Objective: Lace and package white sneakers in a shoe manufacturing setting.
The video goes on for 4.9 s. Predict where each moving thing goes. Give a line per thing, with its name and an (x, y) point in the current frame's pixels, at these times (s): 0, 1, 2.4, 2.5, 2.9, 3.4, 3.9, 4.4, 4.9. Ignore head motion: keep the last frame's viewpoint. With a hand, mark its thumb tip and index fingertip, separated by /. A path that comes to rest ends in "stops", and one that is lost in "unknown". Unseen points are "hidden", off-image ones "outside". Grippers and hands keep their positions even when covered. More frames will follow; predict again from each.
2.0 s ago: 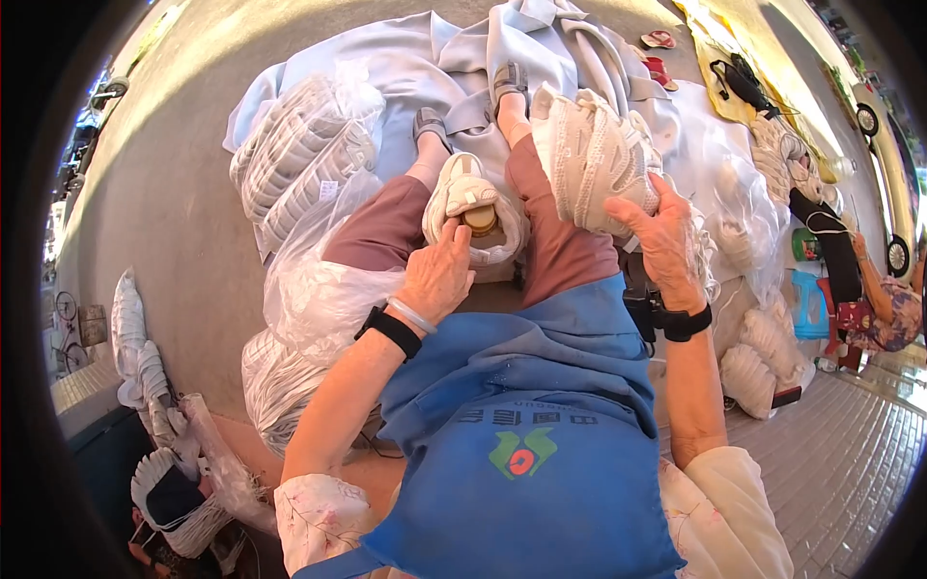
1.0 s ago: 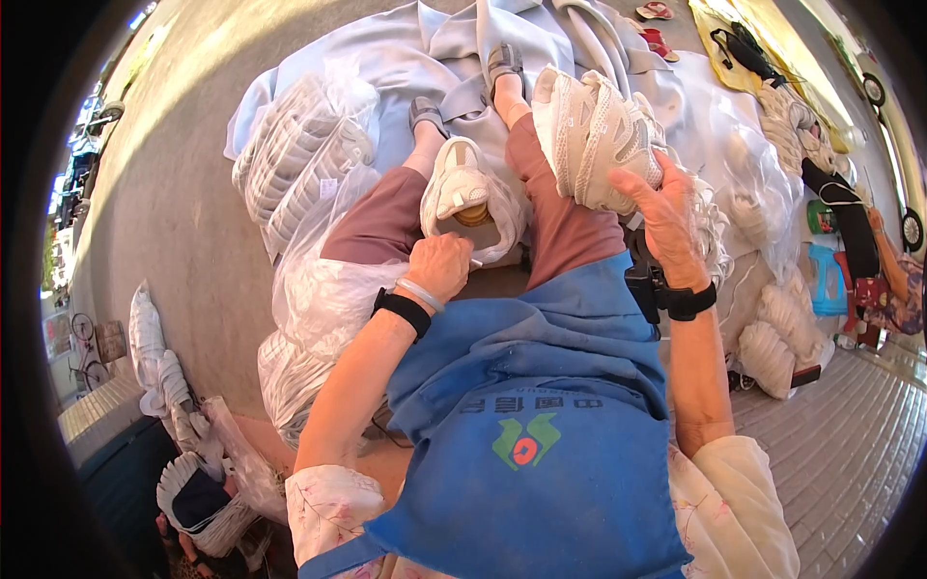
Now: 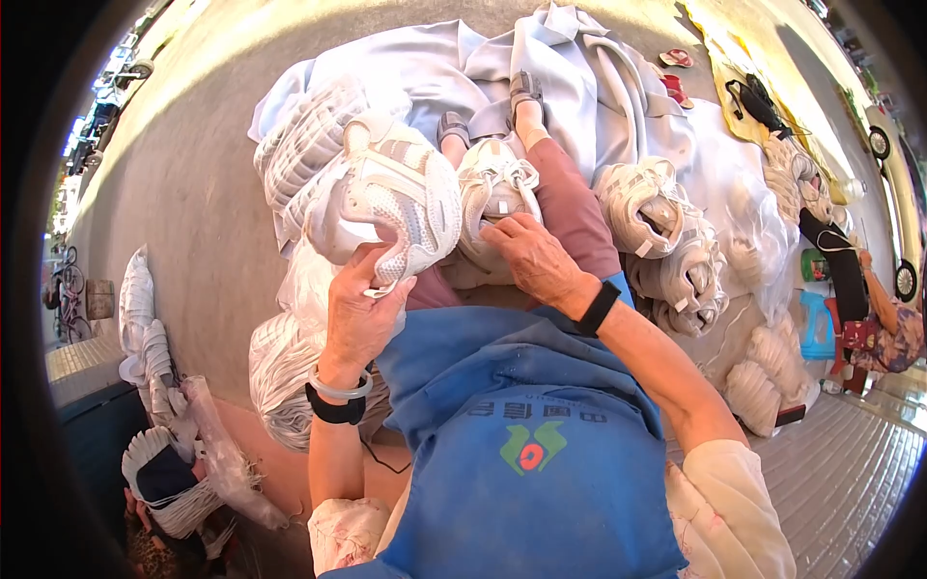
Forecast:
white mesh sneaker upper: (391, 203) (491, 192) (490, 214) stops
bundle of white shoelaces: (297, 376) (297, 376) (297, 376) (297, 376) (293, 388) (286, 381) (260, 408) (277, 398) (310, 376)
flat white shoelace: hidden hidden hidden hidden hidden hidden hidden (315, 405) (535, 298)
left hand: (408, 282)/(406, 251) (476, 292)/(491, 264) (241, 325)/(231, 315) (225, 364)/(221, 358) (289, 406)/(285, 406) (275, 395)/(264, 403) (309, 376)/(290, 381) (294, 383)/(274, 384) (287, 390)/(275, 393)
right hand: (510, 256)/(490, 238) (508, 242)/(517, 198) (534, 236)/(530, 212) (502, 259)/(494, 239) (404, 362)/(393, 351) (362, 377)/(357, 370) (331, 400)/(323, 388) (328, 397)/(329, 396) (865, 173)/(861, 190)

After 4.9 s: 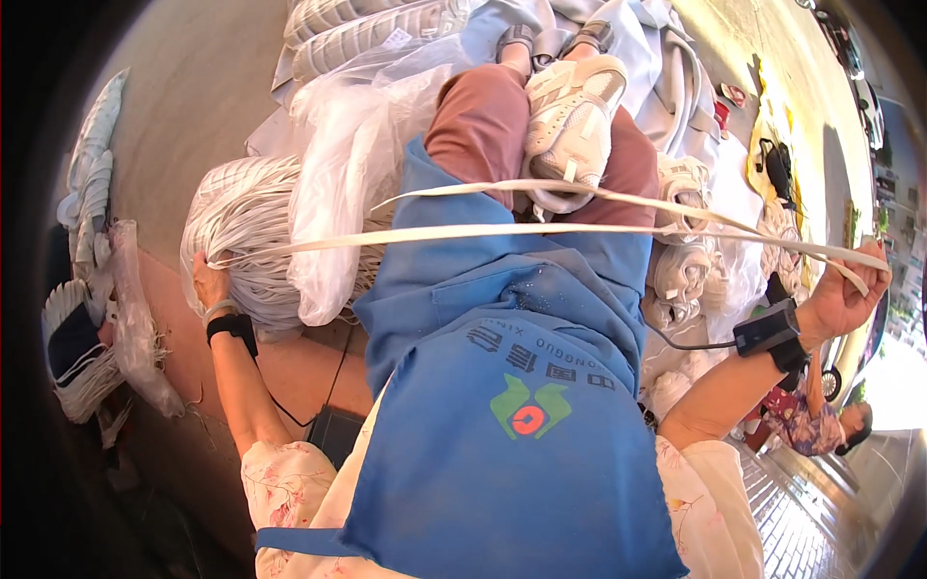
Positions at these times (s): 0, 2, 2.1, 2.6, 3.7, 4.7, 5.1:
bundle of white shoelaces: (258, 239) (329, 202) stops
flat white shoelace: (565, 229) (557, 242) (580, 234) (601, 248) (571, 287) (580, 262) (521, 238)
left hand: (224, 251)/(209, 253) (558, 162)/(586, 110) (541, 189)/(586, 130) (532, 189)/(579, 148) (533, 205)/(561, 171) (455, 95)/(484, 101) (360, 92)/(385, 93)
right hand: (886, 276)/(877, 284) (641, 196)/(640, 186) (618, 226)/(611, 216) (626, 220)/(630, 208) (579, 204)/(589, 190) (644, 248)/(634, 242) (650, 230)/(643, 227)

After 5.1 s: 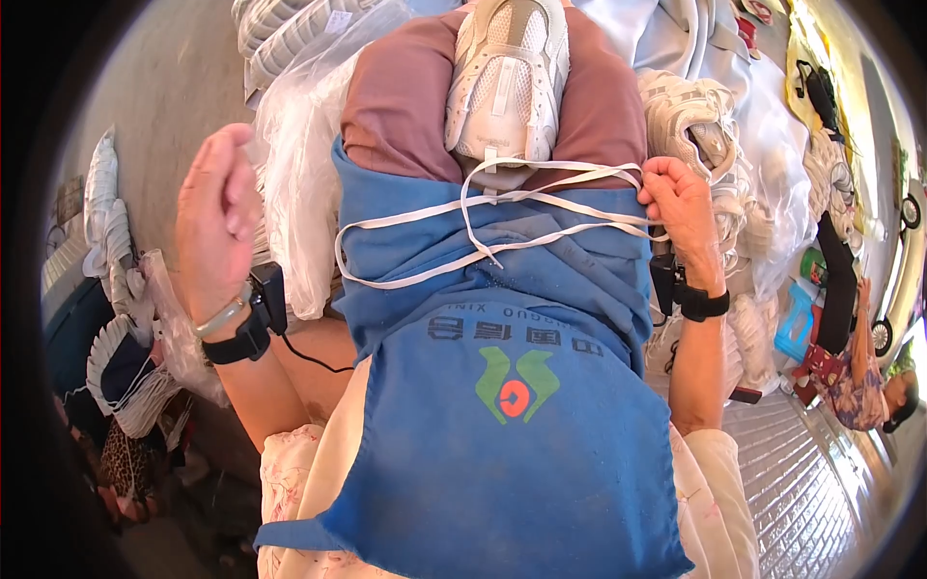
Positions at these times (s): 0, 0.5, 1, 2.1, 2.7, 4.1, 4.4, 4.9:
white mesh sneaker upper: (505, 84) (505, 84) (505, 84) (510, 80) (513, 82) (510, 75) (510, 68) (496, 63)
flat white shoelace: (492, 203) (508, 207) (492, 194) (460, 204) (459, 207) (460, 208) (463, 207) (470, 197)
left hand: (228, 144)/(256, 128) (445, 214)/(469, 198) (273, 123)/(313, 106) (466, 39)/(475, 49) (493, 63)/(485, 74) (481, 64)/(479, 60) (471, 68)/(466, 71) (449, 155)/(414, 170)
right hand: (651, 175)/(643, 171) (564, 195)/(555, 185) (632, 147)/(630, 132) (542, 66)/(545, 61) (541, 62)/(539, 72) (537, 71)/(534, 54) (492, 75)/(490, 68) (477, 132)/(454, 148)

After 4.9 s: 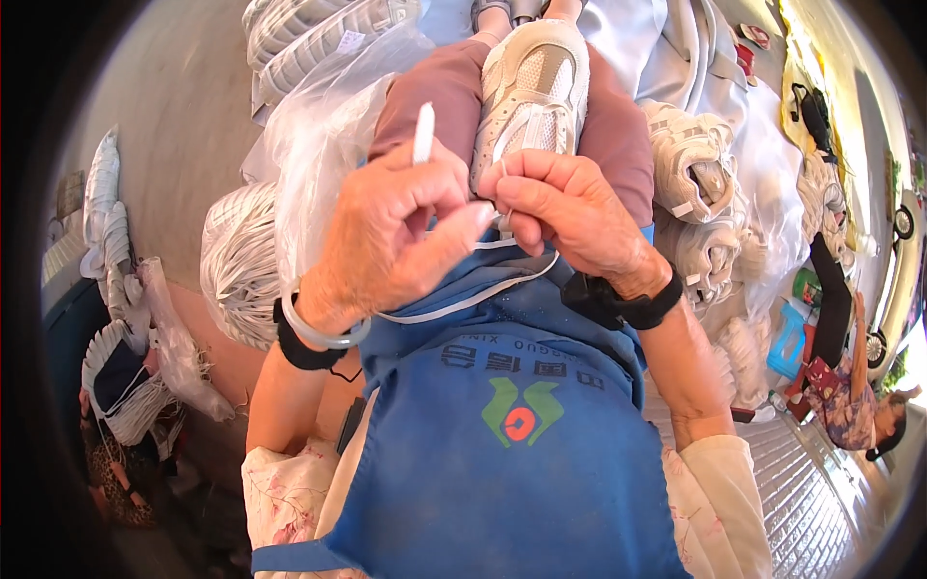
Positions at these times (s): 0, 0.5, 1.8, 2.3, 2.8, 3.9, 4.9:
flat white shoelace: (492, 243) (473, 236) (477, 246) (436, 200) (391, 150) (420, 126) (504, 111)
left hand: (474, 203)/(440, 215) (489, 312)/(456, 310) (476, 228)/(475, 216) unknown
right hand: (501, 180)/(476, 193) (511, 178)/(467, 175) (493, 194)/(479, 185) (562, 183)/(558, 172) (609, 140)/(598, 131) (541, 158)/(525, 150) (623, 148)/(610, 134)

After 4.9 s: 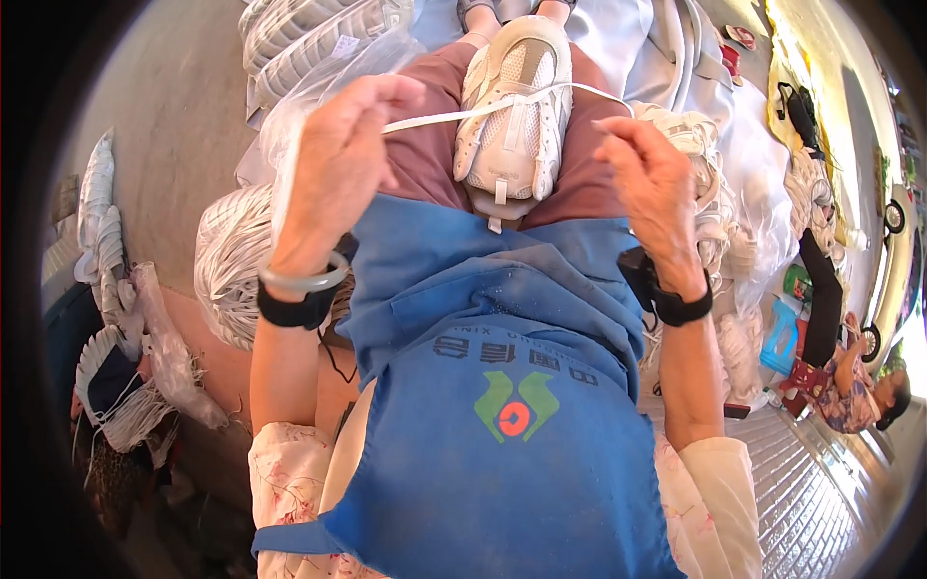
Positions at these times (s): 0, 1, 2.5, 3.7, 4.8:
flat white shoelace: (500, 104) (520, 100) (548, 104) (510, 103) (502, 90)
left hand: (386, 97)/(414, 89) (494, 72)/(476, 73) (538, 118)/(526, 109) (510, 139)/(493, 155) (492, 88)/(491, 96)
right hand: (613, 140)/(601, 128) (555, 101)/(562, 101) (562, 132)/(561, 114) (524, 147)/(512, 118) (521, 101)/(533, 97)

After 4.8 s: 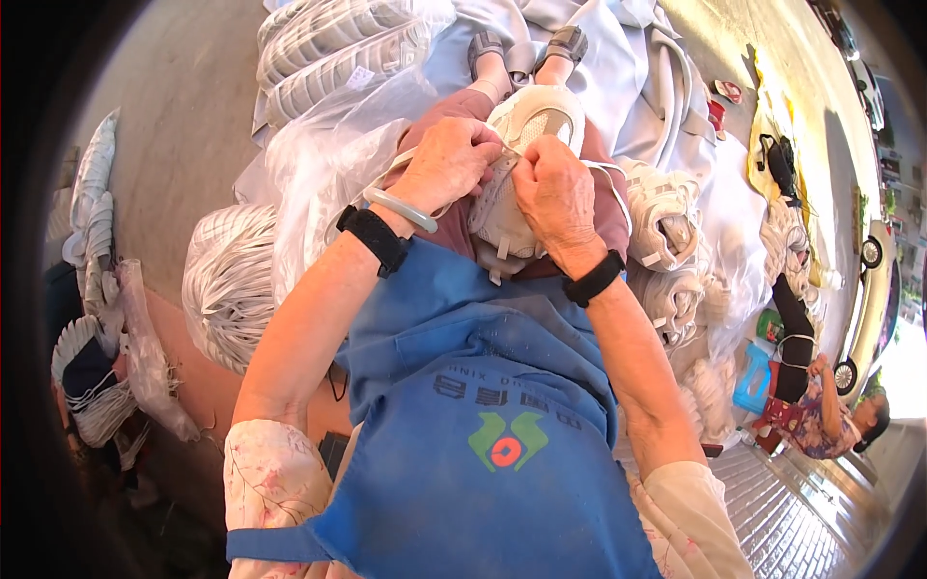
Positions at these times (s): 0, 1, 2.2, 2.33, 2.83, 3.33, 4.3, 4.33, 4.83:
left hand: (501, 147)/(498, 154) (509, 144)/(501, 145) (491, 186)/(506, 143) (494, 181)/(502, 149) (483, 162)/(498, 147) (484, 164)/(506, 152) (498, 157)/(505, 143) stops
right hand: (526, 161)/(537, 159) (529, 160)/(536, 163) (531, 160)/(532, 153) (534, 165)/(533, 156) (515, 171)/(525, 168) (511, 172)/(528, 171) (514, 175)/(524, 173) (513, 175)/(524, 174) (515, 172)/(522, 166)

